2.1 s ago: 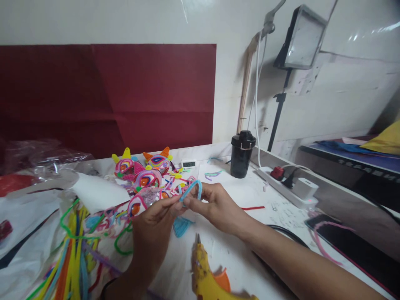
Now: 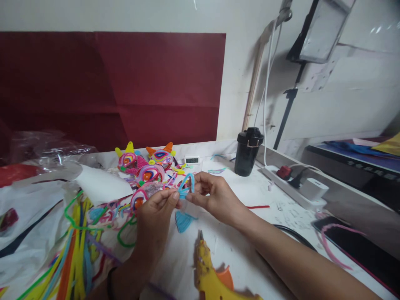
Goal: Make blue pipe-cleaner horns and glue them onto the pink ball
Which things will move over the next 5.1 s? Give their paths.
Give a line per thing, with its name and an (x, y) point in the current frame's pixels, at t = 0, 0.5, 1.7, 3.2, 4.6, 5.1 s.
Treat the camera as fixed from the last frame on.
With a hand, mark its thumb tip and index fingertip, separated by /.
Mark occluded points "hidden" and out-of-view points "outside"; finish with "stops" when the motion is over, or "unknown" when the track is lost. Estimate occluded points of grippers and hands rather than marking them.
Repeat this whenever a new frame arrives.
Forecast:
blue pipe-cleaner triangular horn frame: (187, 188) (187, 188) (183, 188) (177, 191) (180, 191) (181, 192)
left hand: (178, 193)/(177, 193) (178, 194)/(179, 196) (185, 196)/(182, 202) (185, 198)/(182, 203) (187, 200)/(184, 209) (189, 200)/(185, 212)
right hand: (187, 196)/(191, 190) (183, 199)/(191, 181) (187, 195)/(189, 198) (189, 196)/(188, 202) (190, 199)/(188, 197) (191, 203)/(190, 197)

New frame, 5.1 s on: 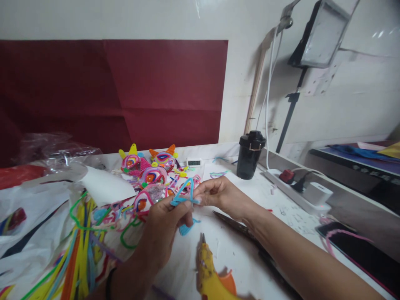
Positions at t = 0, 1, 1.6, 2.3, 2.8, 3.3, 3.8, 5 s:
left hand: (192, 202)/(188, 214) (187, 202)/(185, 208) (186, 202)/(185, 209) (185, 197)/(186, 209) (185, 199)/(185, 210) (185, 198)/(187, 208) (181, 193)/(185, 205) (191, 198)/(190, 207)
right hand: (194, 205)/(193, 200) (186, 198)/(192, 204) (191, 198)/(195, 203) (192, 197)/(195, 201) (193, 199)/(197, 206) (192, 193)/(196, 201) (194, 194)/(200, 202) (197, 193)/(200, 203)

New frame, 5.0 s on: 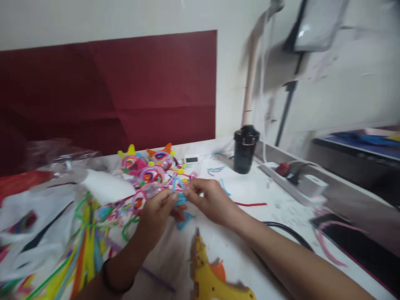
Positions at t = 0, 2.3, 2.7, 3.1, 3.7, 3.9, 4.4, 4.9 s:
blue pipe-cleaner triangular horn frame: (179, 193) (185, 182) (188, 180) (183, 183) (184, 183) (184, 181) (196, 170) (200, 166)
long blue pipe cleaner: hidden (118, 218) (165, 206) (161, 215) (163, 208) (165, 205) (158, 177) (156, 177)
left hand: (180, 197)/(180, 205) (139, 194)/(135, 171) (187, 182)/(185, 193) (187, 186)/(183, 201) (181, 183)/(182, 184) (175, 181)/(176, 172) (159, 179)/(164, 175) (149, 181)/(158, 176)
right hand: (187, 192)/(190, 201) (190, 181)/(198, 189) (190, 178)/(200, 188) (187, 183)/(193, 191) (189, 183)/(195, 191) (190, 180)/(195, 188) (203, 169)/(207, 176) (206, 168)/(211, 173)

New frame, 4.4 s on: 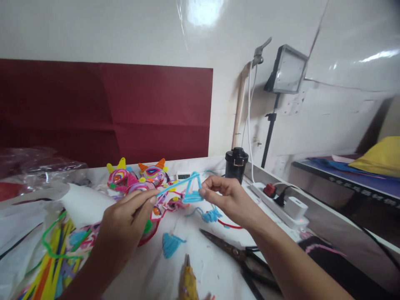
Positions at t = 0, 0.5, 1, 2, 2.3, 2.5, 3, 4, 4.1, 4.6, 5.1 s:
blue pipe-cleaner triangular horn frame: (193, 190) (197, 187) (193, 193) (183, 208) (182, 210) (182, 210) (182, 213) (179, 216) (180, 214) (189, 195) (182, 204)
long blue pipe cleaner: (153, 197) (152, 196) (156, 200) (146, 224) (145, 224) (146, 223) (146, 225) (148, 227) (158, 222) (124, 194) (116, 213)
left hand: (155, 199)/(159, 193) (145, 201)/(153, 195) (153, 203)/(161, 194) (169, 212)/(172, 212) (171, 214)/(176, 211) (169, 215)/(174, 214) (172, 219)/(179, 216) (170, 219)/(177, 220) (170, 217)/(176, 214) (180, 213)/(180, 220) (177, 207)/(171, 228)
right hand: (200, 190)/(203, 197) (203, 188)/(207, 195) (198, 194)/(204, 199) (188, 210)/(193, 214) (187, 213)/(192, 216) (187, 214)/(192, 216) (187, 214)/(191, 219) (178, 221)/(189, 226) (178, 216)/(191, 224) (189, 193)/(196, 205) (179, 206)/(187, 214)

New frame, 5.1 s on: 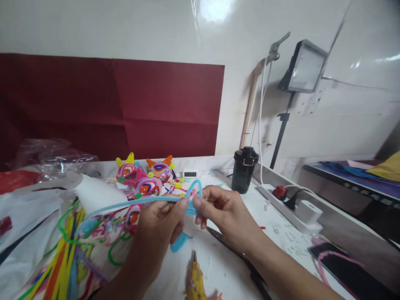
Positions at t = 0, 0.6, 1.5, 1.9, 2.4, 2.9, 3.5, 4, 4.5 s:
blue pipe-cleaner triangular horn frame: (193, 198) (190, 200) (180, 191) (180, 191) (181, 191) (182, 192) stops
long blue pipe cleaner: (130, 203) (120, 199) (115, 192) (114, 193) (114, 196) (112, 197) (111, 199) (107, 201) (104, 200)
left hand: (189, 200)/(182, 221) (186, 200)/(185, 203) (177, 192)/(170, 190) (176, 192)/(170, 191) (177, 191)/(172, 192) (176, 192)/(170, 192) (178, 195)/(172, 196) (179, 197)/(173, 200) (179, 195)/(171, 196)
right hand: (192, 199)/(198, 208) (188, 205)/(192, 211) (177, 193)/(184, 199) (177, 196)/(185, 199) (178, 194)/(187, 201) (177, 197)/(187, 204) (177, 199)/(188, 204) (174, 202)/(184, 200) (176, 201)/(185, 204)

